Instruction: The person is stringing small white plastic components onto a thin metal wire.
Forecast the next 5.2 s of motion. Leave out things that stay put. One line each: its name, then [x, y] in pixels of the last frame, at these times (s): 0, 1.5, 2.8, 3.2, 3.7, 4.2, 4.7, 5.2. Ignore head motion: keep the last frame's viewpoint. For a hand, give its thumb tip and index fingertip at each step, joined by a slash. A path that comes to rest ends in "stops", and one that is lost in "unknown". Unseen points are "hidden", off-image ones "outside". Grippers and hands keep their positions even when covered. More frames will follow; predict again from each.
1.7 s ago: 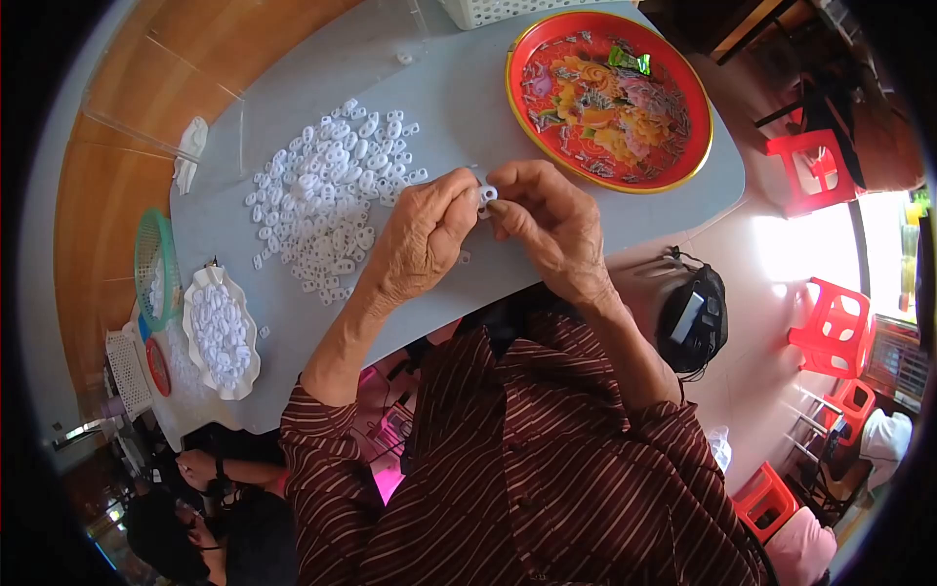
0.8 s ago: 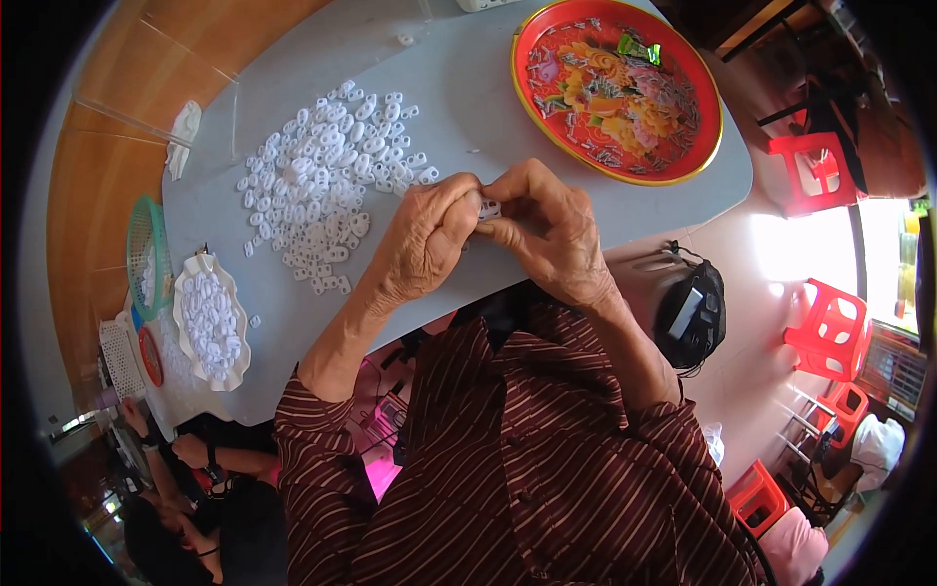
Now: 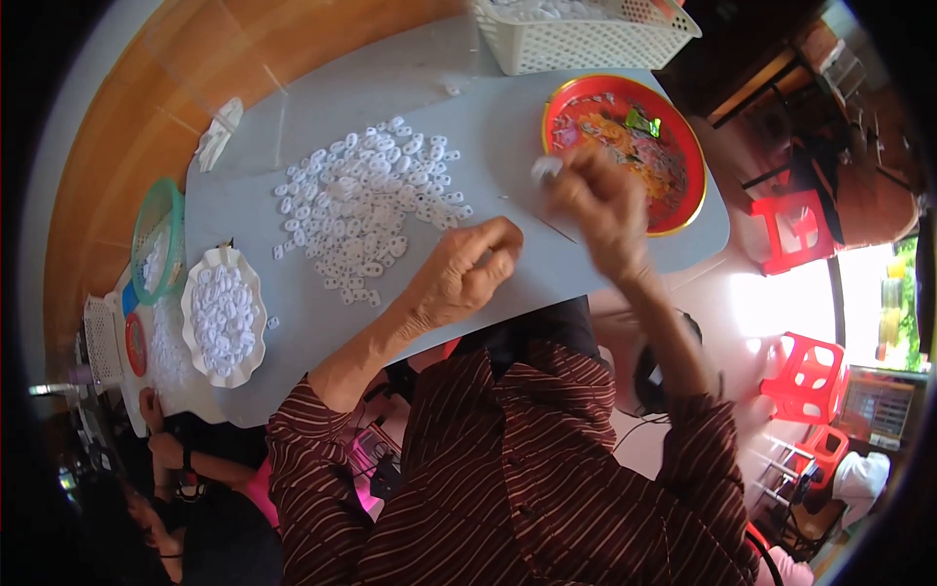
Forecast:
small white two-hole plastic insert: hidden hidden [482, 176] [481, 196] [485, 206] [477, 222] [486, 231] [488, 231]
left hand: [516, 252]/[512, 253] [509, 277]/[499, 266] [472, 181]/[496, 192] [480, 200]/[483, 211] [484, 207]/[491, 219] [469, 221]/[477, 230] [481, 230]/[486, 238] [482, 230]/[487, 237]
right hand: [561, 177]/[556, 173] [452, 139]/[448, 135] [503, 179]/[498, 174] [499, 201]/[499, 197] [505, 212]/[504, 210] [644, 170]/[638, 163] [641, 172]/[642, 169] [654, 149]/[651, 146]

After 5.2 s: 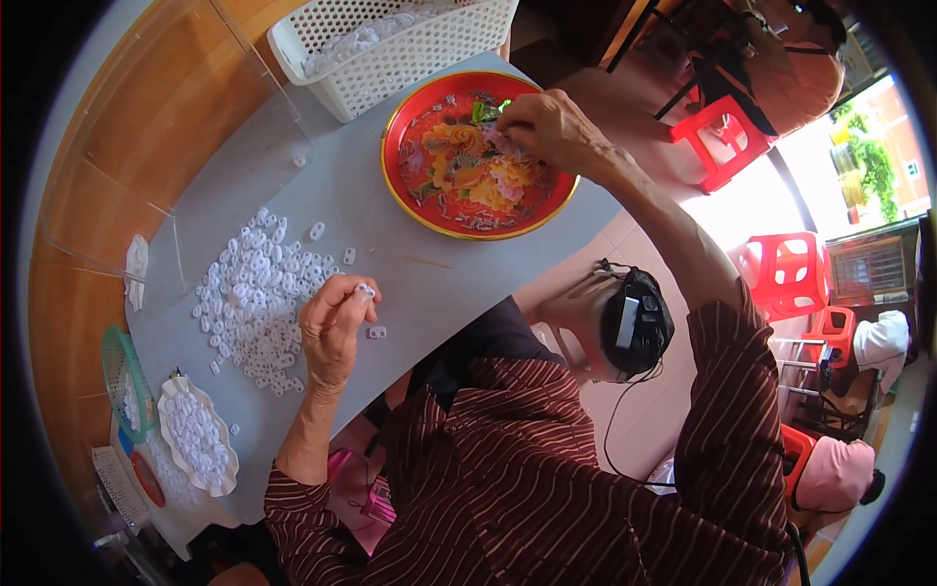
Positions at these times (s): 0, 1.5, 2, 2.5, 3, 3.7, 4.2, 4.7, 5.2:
small white two-hole plastic insert: [366, 290] [363, 279] [368, 279] [371, 284] [366, 280] [365, 273] [371, 275] [375, 262] [372, 274]
white oval plastic shell: hidden hidden hidden hidden hidden hidden hidden [356, 262] [365, 287]
left hand: [360, 292]/[368, 296] [360, 283]/[368, 287] [365, 284]/[369, 292] [366, 287]/[371, 293] [363, 283]/[367, 289] [358, 281]/[362, 279] [323, 229]/[315, 224] [355, 277]/[347, 254] [359, 278]/[368, 286]
right hand: [515, 131]/[512, 128] [375, 262]/[371, 239] [378, 270]/[375, 242] [376, 274]/[377, 275] [371, 257]/[376, 274] [371, 273]/[376, 273] [372, 282]/[377, 277] [379, 265]/[376, 262] [374, 278]/[370, 274]

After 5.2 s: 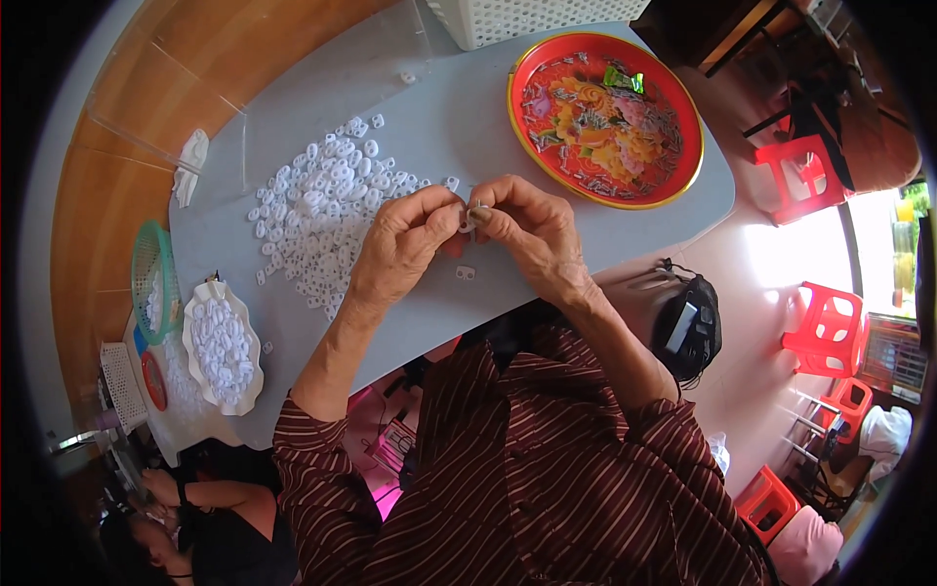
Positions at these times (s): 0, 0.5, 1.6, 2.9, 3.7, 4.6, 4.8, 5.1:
small white two-hole plastic insert: [476, 209] [476, 208] [475, 210] [469, 228] hidden hidden hidden hidden
white oval plastic shell: [464, 221] [446, 190] [467, 201] [467, 226] hidden hidden hidden hidden
left hand: [462, 210]/[464, 221] [437, 186]/[453, 190] [463, 206]/[460, 211] [455, 215]/[450, 231] [412, 211]/[432, 246] [298, 172]/[333, 194] [311, 172]/[345, 197] [329, 173]/[361, 201]
right hand: [479, 213]/[473, 209] [477, 212]/[472, 197] [476, 219]/[474, 189] [466, 242]/[473, 221] [468, 119]/[460, 116] [397, 181]/[388, 168] [420, 166]/[417, 158] [432, 178]/[425, 168]

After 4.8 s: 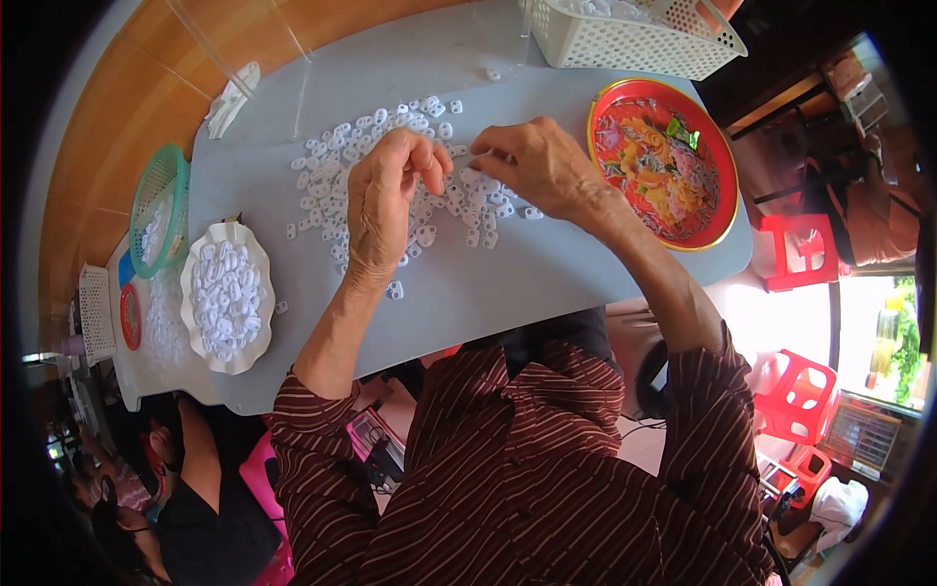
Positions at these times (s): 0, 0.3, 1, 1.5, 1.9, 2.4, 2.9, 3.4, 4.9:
small white two-hole plastic insert: hidden hidden hidden hidden hidden [488, 173] [494, 180] [513, 209] [524, 220]
left hand: [398, 136]/[422, 171] [414, 143]/[434, 180] [421, 149]/[439, 189] [444, 158]/[458, 203] [468, 170]/[474, 198] [487, 179]/[488, 192] [487, 184]/[494, 189] [502, 206]/[511, 212] [516, 220]/[522, 226]
right hand: [489, 163]/[486, 154] [498, 177]/[493, 166] [527, 162]/[524, 158] [532, 172]/[530, 170] [521, 175]/[517, 166] [510, 165]/[500, 163] [516, 179]/[512, 178] [655, 165]/[651, 158] [624, 148]/[624, 144]

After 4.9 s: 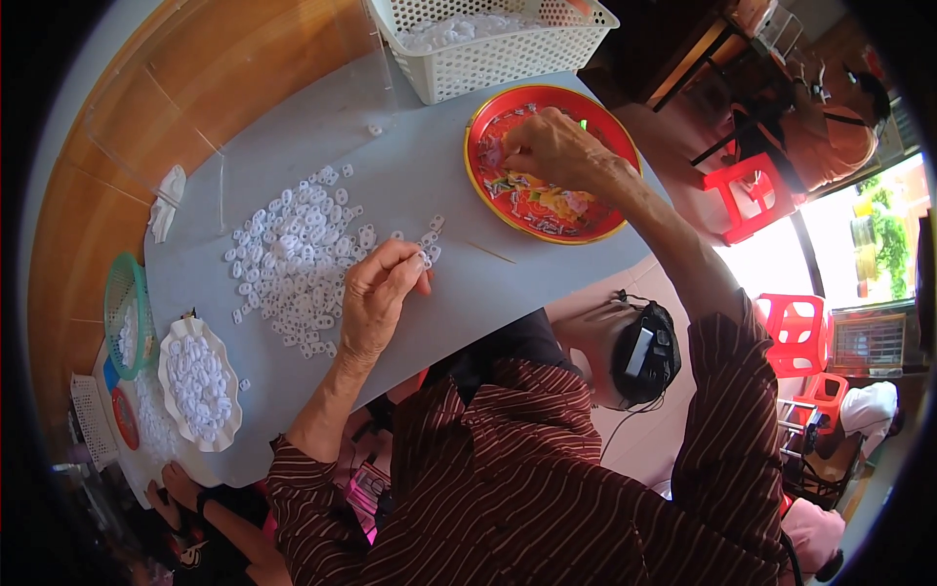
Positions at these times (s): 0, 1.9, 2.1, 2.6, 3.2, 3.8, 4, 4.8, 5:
left hand: [417, 261]/[425, 265] [426, 266]/[432, 269] [420, 270]/[427, 272] [414, 261]/[424, 267] [422, 262]/[432, 263] [422, 261]/[430, 261] [424, 261]/[428, 263] [442, 278]/[433, 280] [437, 272]/[432, 279]
right hand: [515, 159]/[516, 155] [507, 157]/[502, 155] [504, 156]/[501, 154] [497, 174]/[495, 165] [449, 254]/[445, 245] [443, 248]/[444, 223] [442, 251]/[443, 228] [444, 261]/[454, 259] [446, 258]/[454, 257]

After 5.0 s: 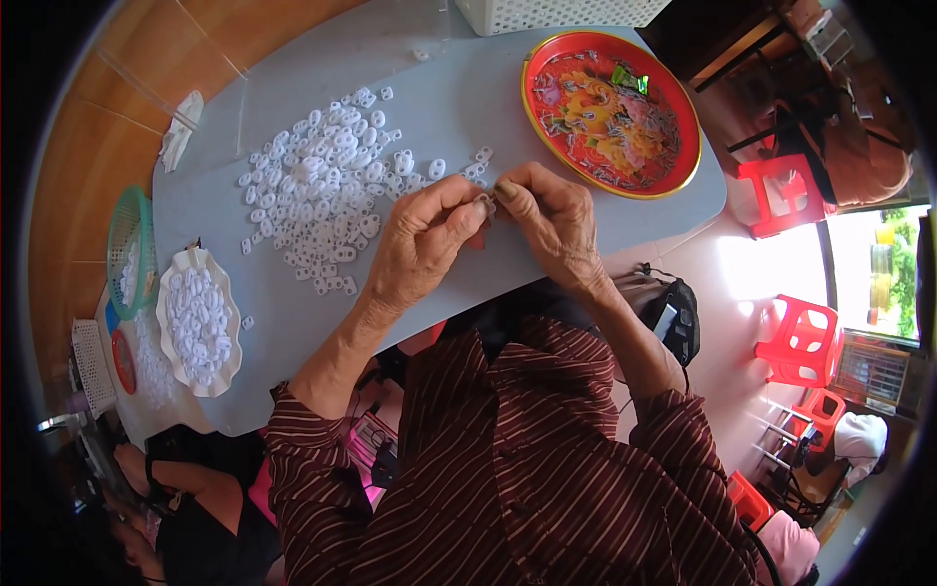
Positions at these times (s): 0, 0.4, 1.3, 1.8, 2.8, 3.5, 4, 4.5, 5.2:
small white two-hole plastic insert: [486, 202] [486, 199] [484, 188] [496, 191] [514, 179] [519, 180] [494, 192] [490, 193] [481, 198]
white oval plastic shell: hidden hidden hidden hidden [487, 188] [485, 186] [475, 172] [484, 180] [478, 188]
left hand: [482, 207]/[474, 215] [483, 207]/[476, 208] [480, 200]/[486, 200] [396, 167]/[394, 161] [473, 181]/[471, 180] [473, 177]/[480, 196] [464, 170]/[465, 184] [470, 177]/[460, 186] [456, 179]/[449, 194]
right hand: [493, 193]/[500, 195] [496, 191]/[501, 191] [499, 189]/[500, 194] [497, 198]/[493, 190] [507, 182]/[498, 179] [513, 183]/[505, 171] [496, 195]/[495, 165] [492, 204]/[492, 164] [473, 219]/[481, 173]

